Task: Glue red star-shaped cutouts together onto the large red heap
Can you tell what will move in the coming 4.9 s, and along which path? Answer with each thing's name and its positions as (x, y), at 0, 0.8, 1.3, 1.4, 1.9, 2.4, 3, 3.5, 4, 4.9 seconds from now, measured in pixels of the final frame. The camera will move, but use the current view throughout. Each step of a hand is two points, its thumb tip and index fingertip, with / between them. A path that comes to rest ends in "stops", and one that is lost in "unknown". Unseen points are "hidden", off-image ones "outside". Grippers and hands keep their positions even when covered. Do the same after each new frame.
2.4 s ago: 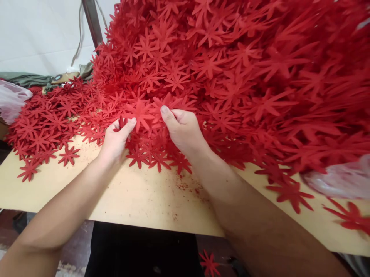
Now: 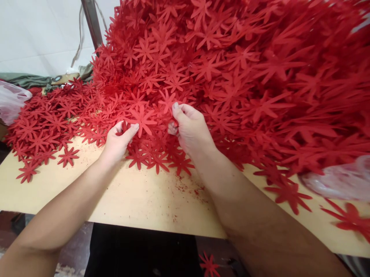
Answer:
red star-shaped cutout: (142, 119) (142, 120) (142, 121) (143, 121) (143, 122) (145, 120) (176, 106) hidden hidden hidden
red star-shaped cutout: (168, 102) (177, 107) (182, 95) (176, 101) hidden hidden hidden hidden hidden hidden
red star-shaped cutout: (138, 158) (138, 158) (138, 158) (138, 158) (138, 158) (138, 158) (138, 158) (137, 156) (147, 130) (148, 122)
left hand: (145, 124)/(135, 130) (145, 125)/(135, 131) (144, 126)/(135, 131) (144, 126)/(136, 129) (145, 126)/(137, 130) (148, 129)/(142, 130) (132, 113)/(137, 124) (120, 109)/(131, 121) (123, 110)/(129, 120) (137, 119)/(137, 126)
right hand: (169, 98)/(176, 115) (172, 104)/(173, 109) (169, 105)/(172, 102) (170, 104)/(173, 106) (170, 106)/(172, 97) (145, 125)/(144, 127) (173, 107)/(178, 111) (132, 161)/(133, 150) (147, 131)/(151, 128) (156, 120)/(158, 119)

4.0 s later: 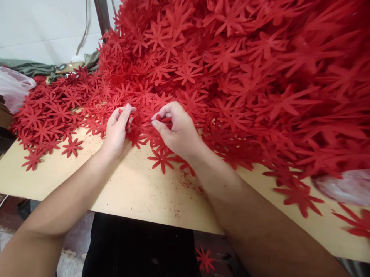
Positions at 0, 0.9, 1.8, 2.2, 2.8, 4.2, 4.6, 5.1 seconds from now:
red star-shaped cutout: (155, 122) (156, 113) (153, 114) hidden hidden hidden hidden hidden
red star-shaped cutout: hidden hidden hidden (137, 129) (140, 126) (146, 115) (139, 111) (141, 114)
left hand: (129, 100)/(135, 111) (145, 110)/(144, 117) (145, 112)/(145, 118) (130, 109)/(133, 113) (135, 107)/(141, 114) (147, 115)/(144, 118) (138, 114)/(138, 118) (141, 124)/(140, 124)
right hand: (153, 123)/(158, 121) (163, 113)/(166, 111) (159, 118)/(161, 117) (150, 131)/(152, 132) (140, 130)/(145, 128) (147, 124)/(150, 123) (160, 102)/(176, 123) (165, 102)/(172, 115)

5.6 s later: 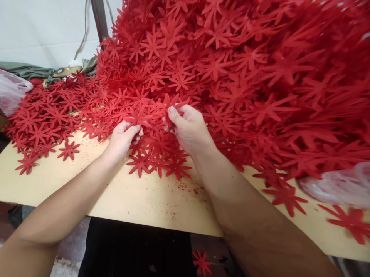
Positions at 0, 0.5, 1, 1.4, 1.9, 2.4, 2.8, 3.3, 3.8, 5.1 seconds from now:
red star-shaped cutout: (139, 119) (138, 119) (139, 120) (145, 122) (157, 122) (149, 120) (138, 115) (157, 122) (150, 120) (146, 122)
red star-shaped cutout: (171, 105) (183, 103) (173, 108) hidden hidden hidden hidden hidden hidden hidden
left hand: (140, 127)/(138, 129) (140, 128)/(139, 130) (140, 128)/(141, 130) (148, 129)/(145, 129) (160, 136)/(156, 127) (154, 128)/(149, 128) (139, 118)/(135, 123) (158, 133)/(154, 130) (151, 123)/(147, 127) (143, 125)/(140, 126)
right hand: (167, 104)/(169, 114) (177, 96)/(176, 116) (164, 112)/(173, 112) (159, 114)/(164, 100) (160, 115)/(163, 125) (146, 118)/(164, 132) (162, 110)/(164, 113) (154, 114)/(158, 126) (151, 117)/(163, 134) (347, 188)/(363, 191)

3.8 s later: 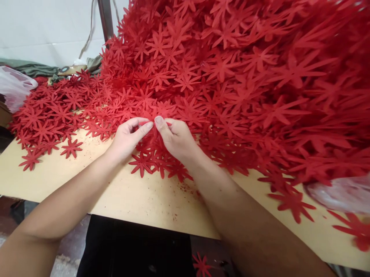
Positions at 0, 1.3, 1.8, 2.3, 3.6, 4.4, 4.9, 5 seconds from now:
red star-shaped cutout: (153, 119) (149, 122) (153, 124) (157, 126) (155, 123) (137, 112) (153, 122) (154, 122)
left hand: (155, 123)/(151, 126) (146, 124)/(143, 126) (151, 127)/(145, 131) (155, 130)/(150, 134) (154, 125)/(150, 129) (137, 111)/(130, 124) (154, 125)/(148, 133) (154, 125)/(147, 133)
right hand: (155, 116)/(166, 134) (358, 195)/outside unknown

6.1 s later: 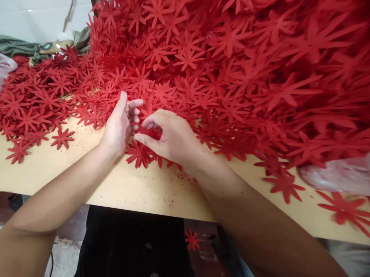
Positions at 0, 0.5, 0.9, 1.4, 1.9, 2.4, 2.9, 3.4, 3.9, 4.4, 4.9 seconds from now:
red star-shaped cutout: hidden (145, 150) (143, 139) (146, 122) (152, 113) (163, 100) (151, 107) (153, 105) (151, 109) (147, 111) (148, 108)
left hand: (119, 86)/(145, 98) (122, 86)/(144, 107) (124, 87)/(144, 110) (131, 90)/(145, 109) (153, 111)/(147, 113) (152, 105)/(149, 109) (152, 107)/(146, 115) (155, 109)/(147, 113) (154, 107)/(144, 113) (143, 100)/(135, 115) (144, 100)/(138, 117)
right hand: (134, 140)/(144, 134) (135, 162)/(137, 155) (144, 147)/(137, 142) (146, 124)/(146, 131) (148, 115)/(155, 124) (164, 96)/(172, 120) (152, 115)/(153, 124) (160, 105)/(180, 122) (155, 111)/(153, 119) (150, 116)/(156, 124) (163, 102)/(178, 115)

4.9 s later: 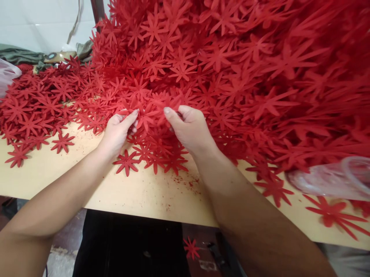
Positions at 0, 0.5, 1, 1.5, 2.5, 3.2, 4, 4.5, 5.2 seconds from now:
red star-shaped cutout: (145, 115) (145, 114) (149, 122) (152, 114) (137, 109) hidden hidden hidden hidden
red star-shaped cutout: (168, 108) (179, 97) hidden hidden hidden hidden hidden hidden hidden
red star-shaped cutout: hidden hidden hidden (179, 107) (183, 95) hidden hidden hidden hidden
red star-shaped cutout: (127, 162) (127, 162) (127, 162) (127, 162) (127, 162) (128, 162) (132, 118) (162, 110) (156, 119)
left hand: (142, 108)/(137, 123) (141, 108)/(137, 121) (152, 128)/(153, 133) (152, 120)/(150, 118) (132, 105)/(127, 105) (128, 171)/(127, 149) (131, 121)/(124, 117) (159, 128)/(149, 120) (152, 125)/(149, 132)
right hand: (160, 110)/(173, 122) (175, 98)/(183, 120) (146, 125)/(144, 114) (172, 97)/(179, 119) (175, 101)/(181, 102) (180, 98)/(183, 88) (156, 112)/(164, 100) (164, 112)/(165, 113) (151, 114)/(157, 124)

